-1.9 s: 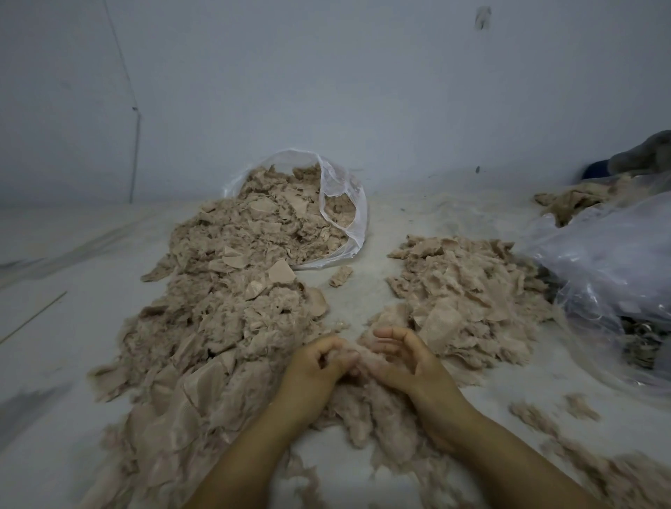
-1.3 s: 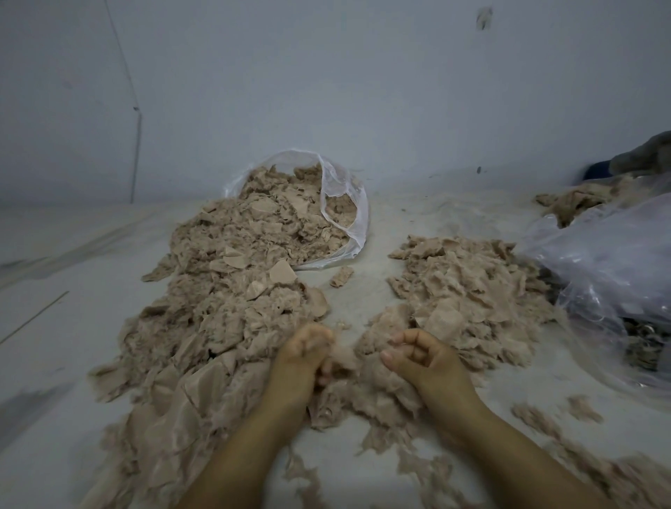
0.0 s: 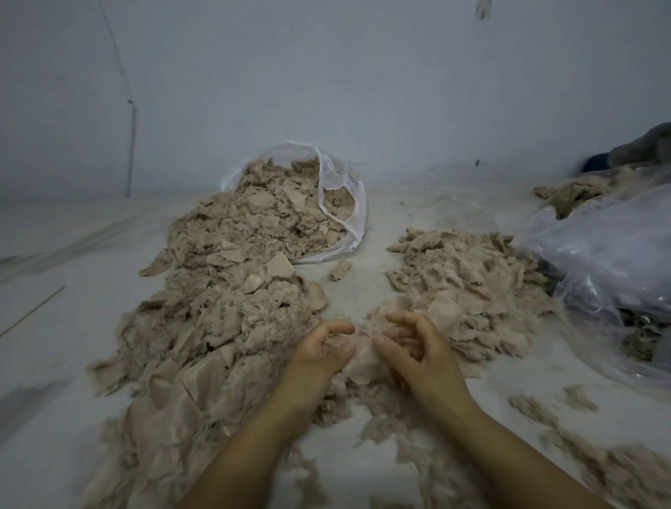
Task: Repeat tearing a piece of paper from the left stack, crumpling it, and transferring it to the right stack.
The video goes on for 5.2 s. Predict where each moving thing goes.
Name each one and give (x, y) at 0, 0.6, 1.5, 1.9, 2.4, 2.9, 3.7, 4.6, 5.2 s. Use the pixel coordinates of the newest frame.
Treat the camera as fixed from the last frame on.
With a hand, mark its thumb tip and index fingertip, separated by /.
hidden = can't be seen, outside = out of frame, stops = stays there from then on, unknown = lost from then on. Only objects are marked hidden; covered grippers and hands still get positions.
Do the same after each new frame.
flat beige paper scrap: (361, 362) (363, 389) (374, 373) (376, 358) (421, 301) hidden hidden hidden hidden
ragged beige paper scrap: hidden hidden hidden hidden (336, 373) (335, 372) (340, 377) (365, 384) (366, 371)
left hand: (353, 342)/(357, 332) (358, 340)/(357, 362) (354, 330)/(360, 346) (363, 345)/(365, 355) (337, 326)/(348, 346) (336, 327)/(343, 340) (348, 337)/(354, 343) (379, 370)/(367, 345) (331, 353)/(342, 352)
right hand: (372, 338)/(383, 318) (352, 362)/(362, 370) (368, 343)/(382, 361) (382, 331)/(388, 341) (432, 300)/(421, 296) (344, 406)/(328, 405) (344, 355)/(343, 348) (369, 364)/(368, 365) (375, 354)/(373, 358)

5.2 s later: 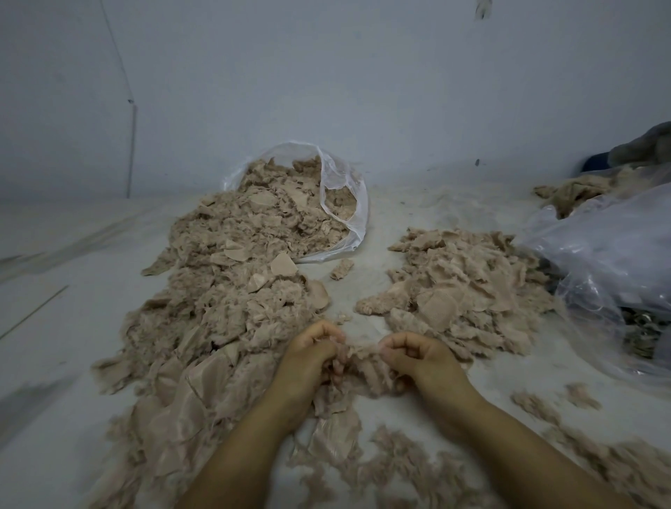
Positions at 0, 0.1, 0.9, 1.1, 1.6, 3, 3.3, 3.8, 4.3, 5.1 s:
ragged beige paper scrap: (370, 369) (370, 375) (370, 392) (371, 373) (391, 357) (404, 309) hidden hidden hidden hidden
smooth beige paper piece: (335, 433) (335, 433) (335, 433) (335, 433) (335, 433) (335, 433) (352, 401) (356, 395) (372, 391) (404, 308)
left hand: (335, 352)/(346, 350) (340, 344)/(356, 350) (378, 350)/(375, 356) (361, 341)/(364, 358) (316, 314)/(323, 335) (337, 334)/(344, 342) (359, 349)/(362, 356) (373, 357)/(370, 356) (373, 349)/(370, 355) (326, 315)/(334, 342)
right hand: (379, 352)/(377, 356) (374, 358)/(374, 361) (358, 357)/(371, 383) (354, 370)/(367, 377) (381, 341)/(391, 357) (382, 337)/(375, 350) (345, 396)/(364, 394) (352, 376)/(368, 372) (362, 360)/(370, 343) (414, 311)/(423, 303)

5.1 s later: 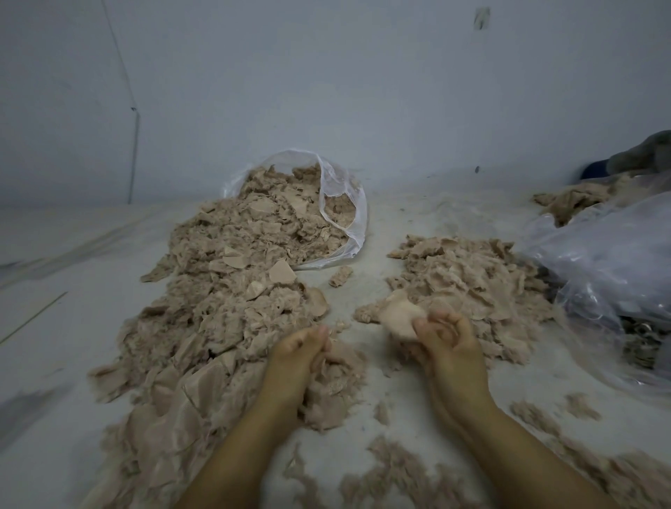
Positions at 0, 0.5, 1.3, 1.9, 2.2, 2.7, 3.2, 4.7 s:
small beige paper scrap: hidden (348, 370) (355, 368) (353, 368) (363, 375) (372, 366) (433, 310) (433, 310)
left hand: (324, 323)/(331, 350) (355, 365)/(362, 374) (339, 347)/(355, 334) (348, 335)/(355, 322) (341, 351)/(356, 359) (358, 353)/(361, 365) (357, 375)/(357, 368) (362, 364)/(362, 363)
right hand: (412, 319)/(420, 311) (343, 384)/(349, 361) (334, 413)/(344, 398) (362, 373)/(369, 365) (364, 378)/(365, 354) (375, 346)/(380, 340) (388, 337)/(383, 329) (372, 374)/(361, 386)

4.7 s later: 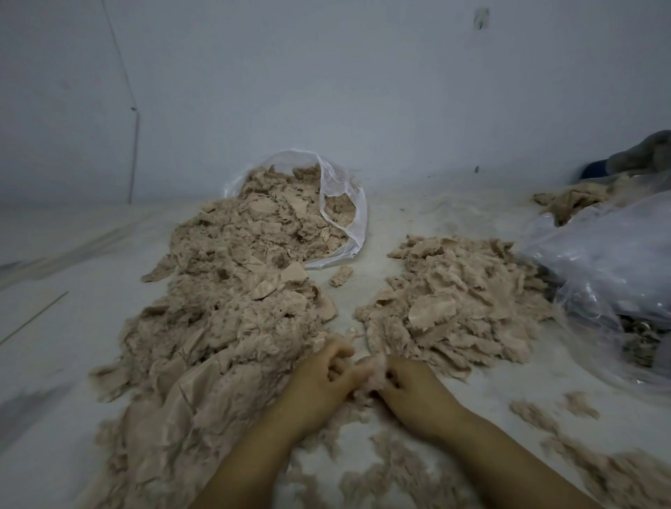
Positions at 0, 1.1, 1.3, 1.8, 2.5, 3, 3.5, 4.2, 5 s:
small pale beige paper scrap: hidden (359, 370) (365, 379) (387, 374) hidden hidden hidden hidden hidden
left hand: (362, 363)/(362, 362) (357, 352)/(347, 375) (358, 358)/(358, 383) (353, 347)/(342, 373) (314, 357)/(343, 339) (354, 362)/(353, 335) (364, 362)/(365, 362) (347, 345)/(350, 365) (319, 325)/(329, 351)
right hand: (373, 373)/(361, 384) (367, 350)/(365, 337) (368, 352)/(374, 360) (379, 344)/(381, 357) (345, 379)/(361, 381) (385, 354)/(384, 360) (381, 352)/(378, 361) (401, 349)/(394, 349) (400, 315)/(388, 321)

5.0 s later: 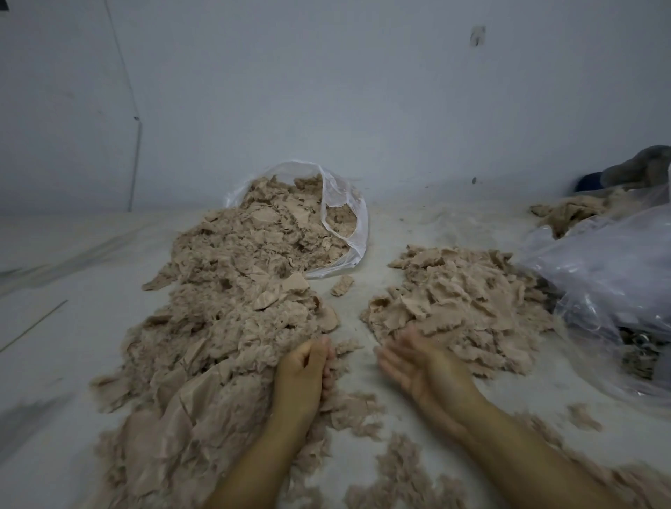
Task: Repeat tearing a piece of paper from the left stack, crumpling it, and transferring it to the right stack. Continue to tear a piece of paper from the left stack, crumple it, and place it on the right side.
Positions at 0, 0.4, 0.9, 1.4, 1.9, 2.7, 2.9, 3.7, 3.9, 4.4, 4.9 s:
wrinkled beige paper piece: hidden (341, 371) (380, 391) (374, 392) (376, 383) (370, 388) (363, 389) (350, 372) (351, 369) (356, 373) (356, 397)
left hand: (322, 335)/(332, 361) (330, 352)/(332, 321) (362, 362)/(368, 351) (359, 349)/(371, 355) (345, 382)/(354, 373) (368, 361)/(359, 353) (353, 347)/(357, 350) (339, 345)/(336, 358) (332, 340)/(336, 348) (339, 346)/(342, 351) (357, 357)/(356, 367)
right hand: (403, 326)/(391, 332) (335, 366)/(334, 368) (378, 360)/(380, 385) (392, 347)/(392, 355) (394, 345)/(393, 377) (363, 390)/(374, 376) (357, 398)/(378, 375) (379, 361)/(393, 381) (367, 380)/(404, 413) (374, 372)/(382, 389) (357, 386)/(367, 389)

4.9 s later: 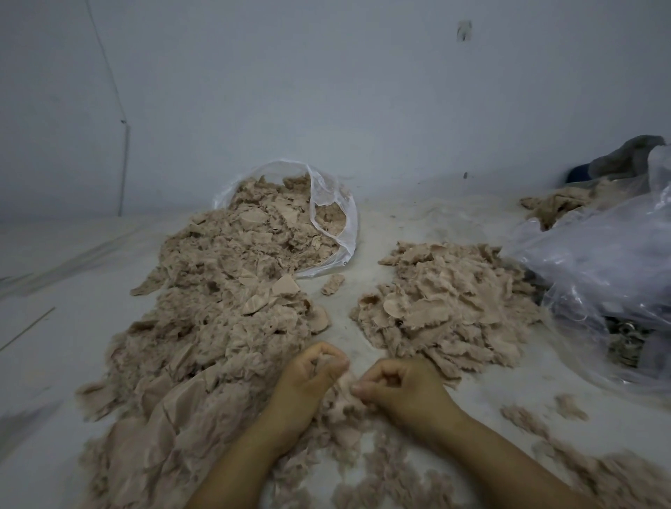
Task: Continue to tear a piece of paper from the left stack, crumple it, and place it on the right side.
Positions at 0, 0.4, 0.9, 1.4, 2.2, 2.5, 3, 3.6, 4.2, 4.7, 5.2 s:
wrinkled beige paper piece: (344, 397) (352, 398) (387, 358) (379, 362) (348, 395) (356, 383) (353, 387) (356, 383) (346, 391) (354, 390) (367, 368)
left hand: (344, 357)/(343, 366) (339, 349)/(339, 360) (322, 346)/(319, 361) (338, 349)/(331, 370) (352, 362)/(360, 344) (314, 348)/(317, 334) (339, 350)/(346, 361) (350, 363)/(356, 377) (336, 357)/(335, 347) (337, 356)/(344, 365) (350, 361)/(349, 385)
right hand: (344, 385)/(355, 388) (354, 373)/(360, 381) (389, 334)/(389, 348) (381, 338)/(384, 350) (344, 374)/(353, 377) (367, 365)/(358, 366) (362, 363)/(352, 351) (363, 360)/(359, 346) (351, 373)/(345, 362) (355, 383)/(347, 382) (382, 345)/(377, 353)

